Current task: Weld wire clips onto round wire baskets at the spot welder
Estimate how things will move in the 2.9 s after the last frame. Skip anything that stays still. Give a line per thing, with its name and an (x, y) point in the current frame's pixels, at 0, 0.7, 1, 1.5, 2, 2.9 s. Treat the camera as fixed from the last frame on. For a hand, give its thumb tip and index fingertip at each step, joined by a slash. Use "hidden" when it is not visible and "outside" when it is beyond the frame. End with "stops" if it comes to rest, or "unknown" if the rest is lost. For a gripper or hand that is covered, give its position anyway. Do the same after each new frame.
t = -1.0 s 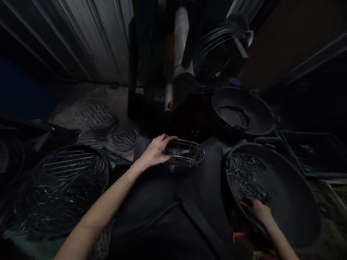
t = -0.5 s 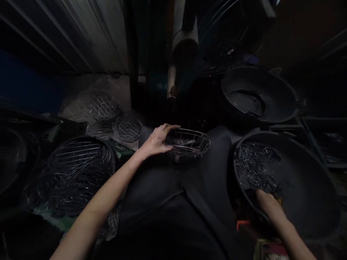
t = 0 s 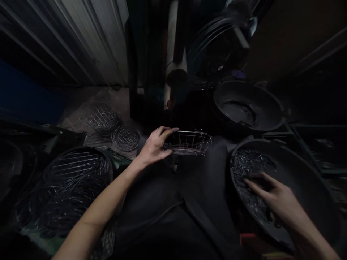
round wire basket: (188, 142) (183, 142) (182, 141) (177, 132) (174, 130) (170, 117)
small wire clip: hidden (194, 142) (191, 136) (180, 127) (176, 126) (172, 114)
left hand: (171, 150)/(177, 130) (170, 147)/(181, 130) (169, 146)/(180, 129) (162, 140)/(169, 124) (160, 137)/(164, 121) (159, 126)/(161, 109)

